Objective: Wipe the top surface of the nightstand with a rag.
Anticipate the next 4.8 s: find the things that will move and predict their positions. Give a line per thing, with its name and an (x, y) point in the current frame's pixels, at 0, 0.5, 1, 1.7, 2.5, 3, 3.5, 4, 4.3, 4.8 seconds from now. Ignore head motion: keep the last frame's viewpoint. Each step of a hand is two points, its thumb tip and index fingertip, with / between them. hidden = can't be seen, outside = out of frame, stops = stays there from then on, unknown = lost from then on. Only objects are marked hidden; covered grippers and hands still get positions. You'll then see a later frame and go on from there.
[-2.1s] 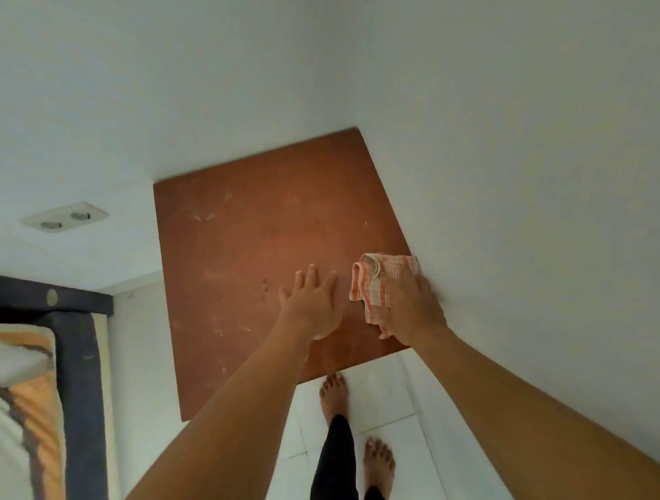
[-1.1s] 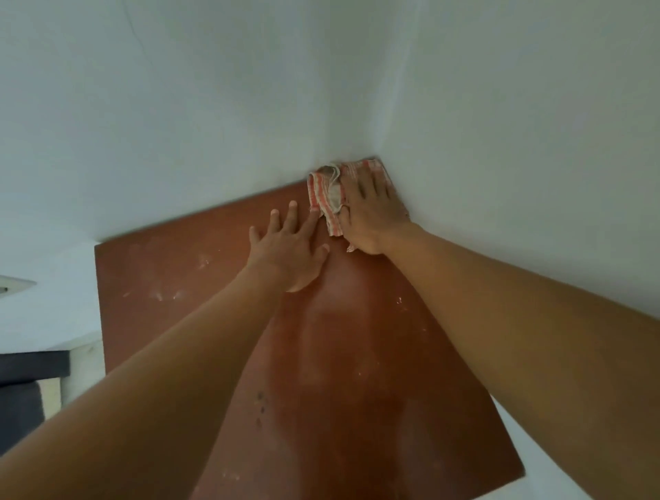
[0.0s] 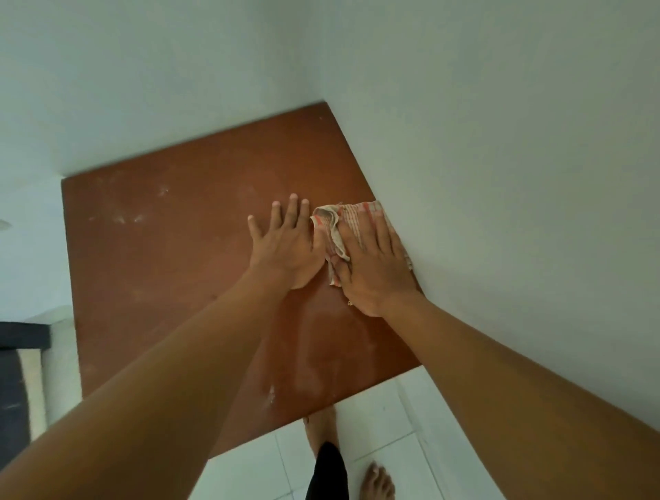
orange and white striped rag: (359, 245) (395, 334) (414, 416) (241, 118) (266, 154) (286, 211) (337, 339) (351, 430) (347, 411) (211, 145)
left hand: (320, 223)/(303, 198) (337, 299)/(317, 267) (313, 317)/(293, 280) (233, 163)/(223, 144) (220, 159)/(221, 141) (234, 176)/(227, 160) (268, 277)/(256, 249) (261, 343)/(246, 305) (254, 325)/(242, 288) (189, 189)/(184, 170)
right hand: (336, 253)/(344, 212) (404, 373)/(400, 322) (421, 460)/(427, 401) (262, 128)/(246, 94) (240, 144)/(251, 120) (257, 206)/(269, 173) (304, 341)/(314, 293) (366, 437)/(361, 405) (358, 422)/(356, 380) (204, 145)/(210, 118)

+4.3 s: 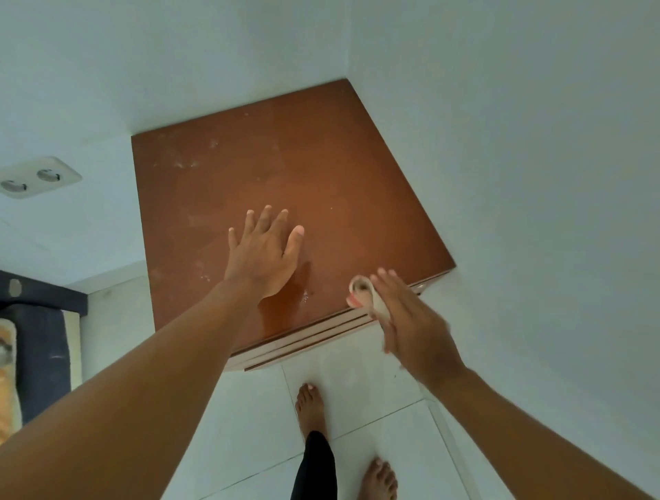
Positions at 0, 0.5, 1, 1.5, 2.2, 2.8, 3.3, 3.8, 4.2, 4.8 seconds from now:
orange and white striped rag: (371, 301) (262, 96) (255, 125) (259, 128) (298, 218) (338, 366) (279, 232) (202, 108) (215, 132) (226, 153)
left hand: (297, 228)/(284, 210) (243, 133)/(235, 124) (227, 126)/(223, 119) (230, 120)/(223, 116) (254, 195)/(240, 183) (238, 296)/(227, 276) (212, 238)/(207, 230) (171, 131)/(168, 129) (174, 139)/(171, 129) (184, 133)/(173, 130)
right hand: (381, 308)/(379, 278) (258, 94)/(262, 76) (237, 122)/(238, 104) (238, 126)/(248, 105) (278, 223)/(283, 192) (371, 401)/(358, 363) (297, 248)/(286, 207) (223, 117)/(205, 88) (201, 133)/(202, 119) (210, 157)/(211, 137)

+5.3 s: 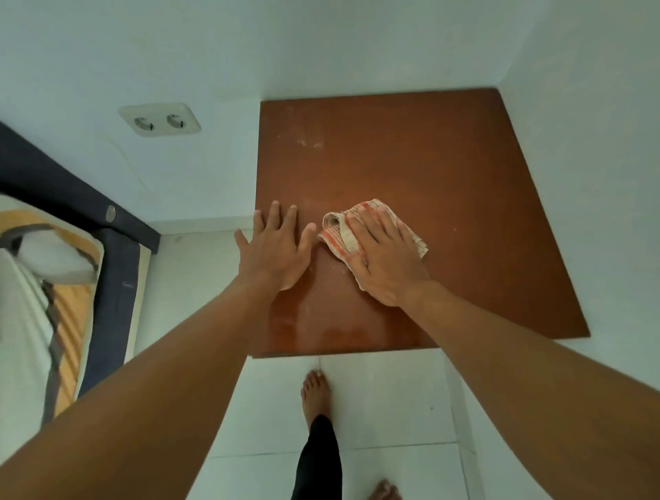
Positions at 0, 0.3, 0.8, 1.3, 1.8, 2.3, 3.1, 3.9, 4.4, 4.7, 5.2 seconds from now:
orange and white striped rag: (369, 239) (383, 308) (392, 398) (413, 309) (331, 143) (310, 117) (322, 172) (318, 326) (301, 432) (279, 366) (278, 120)
left hand: (312, 225)/(292, 205) (307, 278)/(286, 254) (296, 304)/(271, 272) (303, 276)/(274, 246) (293, 158)/(274, 145) (292, 142)/(278, 122) (285, 164)/(273, 156) (264, 281)/(257, 262) (241, 306)/(230, 278) (246, 290)/(236, 266) (292, 201)/(280, 186)
right hand: (353, 249)/(353, 213) (374, 329)/(364, 294) (407, 413)/(390, 368) (436, 317)/(422, 276) (351, 143)/(340, 116) (302, 117)/(295, 99) (309, 183)/(301, 158) (313, 345)/(296, 315) (326, 444)/(309, 404) (303, 375)/(285, 338) (293, 120)/(281, 93)

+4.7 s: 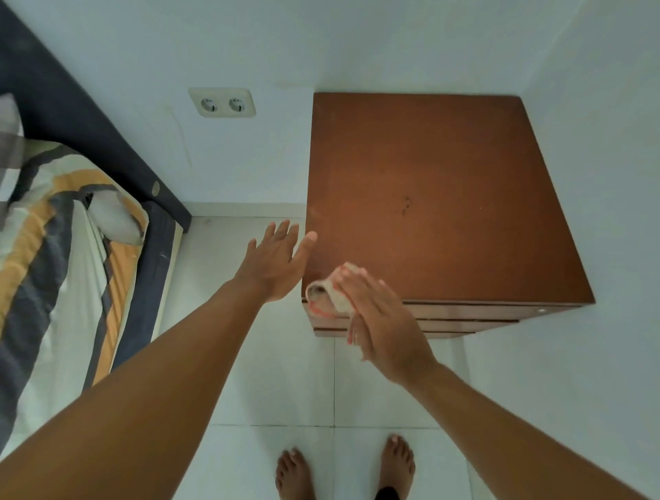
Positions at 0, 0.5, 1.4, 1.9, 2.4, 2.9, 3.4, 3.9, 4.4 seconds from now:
orange and white striped rag: (336, 299) (342, 104) (336, 104) (333, 118) (332, 125) (329, 181) (322, 253) (310, 331) (313, 289)
left hand: (311, 236)/(295, 223) (345, 173)/(332, 163) (360, 123)/(341, 108) (359, 109)/(338, 93) (363, 120)/(338, 102) (358, 177)/(337, 152) (347, 255)/(331, 227) (327, 344)/(322, 304) (314, 299)/(307, 275)
right hand: (357, 307)/(343, 276) (356, 104)/(347, 82) (380, 148)/(378, 128) (382, 149)/(381, 129) (381, 149)/(380, 129) (382, 153)/(378, 141) (389, 237)/(387, 211) (377, 256)/(382, 230) (374, 288)/(361, 250)

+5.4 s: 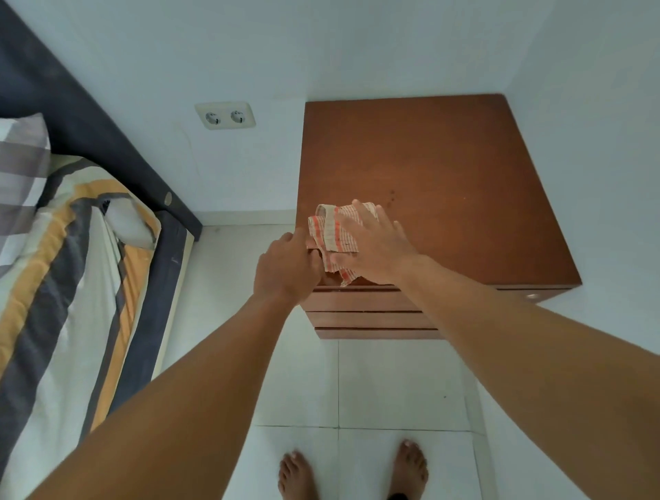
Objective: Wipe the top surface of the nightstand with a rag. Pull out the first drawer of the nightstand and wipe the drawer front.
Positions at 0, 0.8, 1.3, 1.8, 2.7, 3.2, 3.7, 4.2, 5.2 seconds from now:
orange and white striped rag: (340, 237) (384, 328) (410, 307) (408, 318) (337, 323) (371, 323) (497, 322) (542, 321) (537, 311)
wooden drawer with silver lock: (423, 300) (423, 300) (423, 300) (427, 308) (420, 320) stops
left hand: (315, 248)/(310, 241) (304, 291)/(298, 261) (320, 302)/(304, 258) (312, 300)/(306, 265) (295, 315)/(296, 282) (336, 321)/(330, 294) (400, 326)/(385, 294) (443, 327)/(426, 292) (452, 314)/(417, 328)
right hand: (333, 254)/(336, 212) (390, 343)/(383, 325) (403, 308)/(412, 282) (391, 309)/(409, 272) (321, 345)/(311, 307) (354, 342)/(354, 304) (485, 332)/(488, 297) (529, 341)/(554, 297) (531, 321)/(549, 299)

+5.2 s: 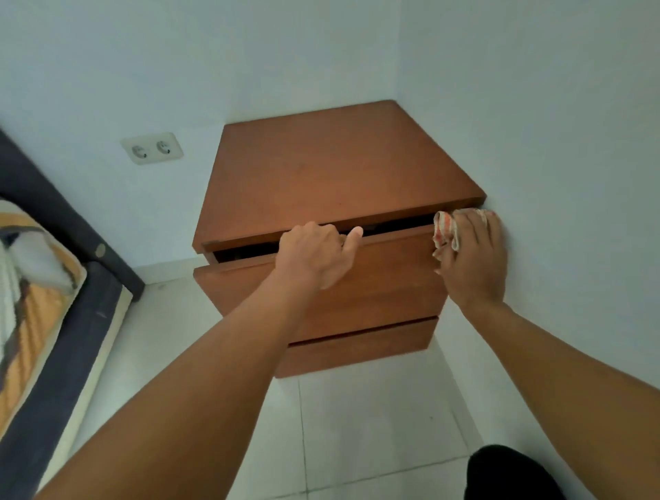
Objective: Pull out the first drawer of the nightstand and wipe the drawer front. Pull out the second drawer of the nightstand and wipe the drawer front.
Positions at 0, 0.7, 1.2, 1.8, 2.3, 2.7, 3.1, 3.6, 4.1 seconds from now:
orange and white striped rag: (456, 233) (431, 234) (353, 261) (452, 234) (355, 280) (433, 265) (431, 255) (376, 301) (373, 319)
left hand: (358, 226)/(333, 263) (270, 287)/(254, 252) (267, 284)/(253, 253) (273, 280)/(254, 250) (276, 281)/(252, 249) (279, 281)/(253, 249) (281, 282)/(253, 248) (285, 312)/(258, 280) (272, 331)/(253, 310)
right hand: (454, 245)/(462, 217) (427, 245)/(440, 211) (329, 273)/(335, 235) (448, 246)/(456, 213) (334, 290)/(344, 260) (416, 274)/(442, 245) (424, 274)/(443, 237) (377, 302)/(370, 262) (360, 319)/(374, 286)

